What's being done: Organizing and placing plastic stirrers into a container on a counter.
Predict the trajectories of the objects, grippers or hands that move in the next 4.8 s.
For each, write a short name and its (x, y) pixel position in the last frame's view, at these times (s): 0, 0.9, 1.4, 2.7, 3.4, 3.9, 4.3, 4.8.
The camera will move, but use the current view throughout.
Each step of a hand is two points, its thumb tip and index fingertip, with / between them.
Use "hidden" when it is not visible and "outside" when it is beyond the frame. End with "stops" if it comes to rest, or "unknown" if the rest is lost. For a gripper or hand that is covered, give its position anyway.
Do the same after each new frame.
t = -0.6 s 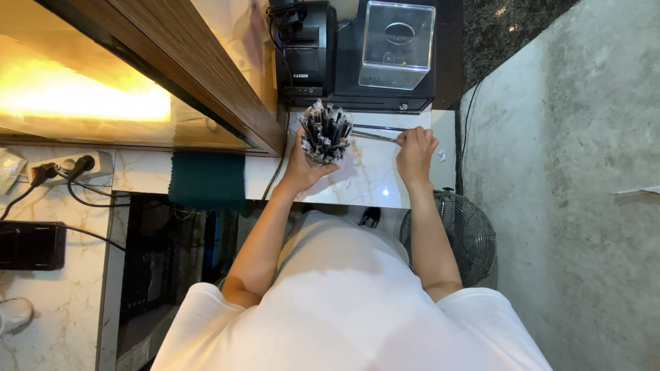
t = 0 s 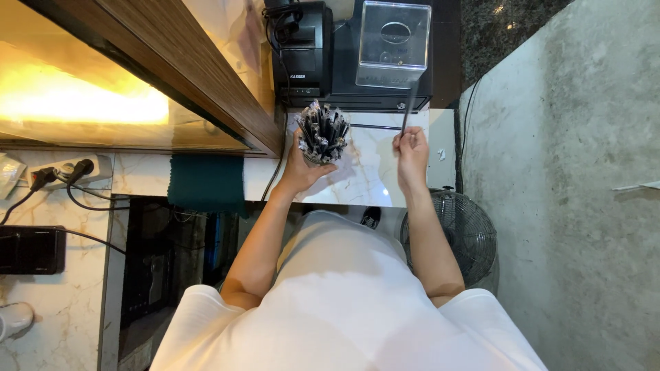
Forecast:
black wrapped plastic stirrer: (375, 127) (375, 127) (375, 127) (376, 132) (421, 86) (366, 128) (346, 127) hidden
right hand: (407, 131)/(404, 132) (325, 122)/(299, 135) (317, 122)/(305, 122) (398, 135)/(400, 137) (402, 119)/(400, 124) (415, 109)/(416, 119) (387, 106)/(370, 114) (311, 156)/(296, 96)

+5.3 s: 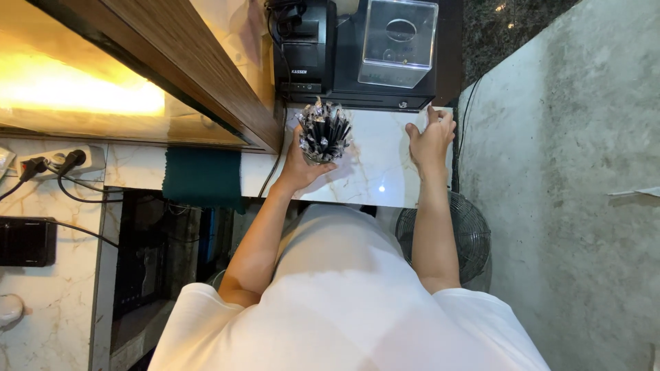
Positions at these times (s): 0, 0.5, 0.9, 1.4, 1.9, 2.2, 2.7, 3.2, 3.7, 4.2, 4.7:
pair of black wrapped stirrers: hidden hidden (380, 110) (378, 123) (406, 120) (417, 130) (378, 122) (349, 125) hidden hidden hidden
left hand: (334, 168)/(311, 126) (332, 166)/(310, 128) (333, 166)/(311, 127) (333, 166)/(311, 127) (331, 167)/(309, 128) (333, 167)/(310, 126) (332, 165)/(298, 123) (337, 166)/(311, 124) (333, 166)/(305, 121) (324, 167)/(302, 120) (321, 166)/(299, 125)
right hand: (408, 126)/(430, 108) (407, 114)/(420, 104) (410, 119)/(420, 111) (408, 130)/(415, 132) (442, 126)/(442, 133) (471, 115)/(472, 125) (476, 91)/(452, 106) (403, 72)/(403, 103) (285, 131)/(299, 125) (245, 146)/(250, 115) (264, 127)/(263, 109)

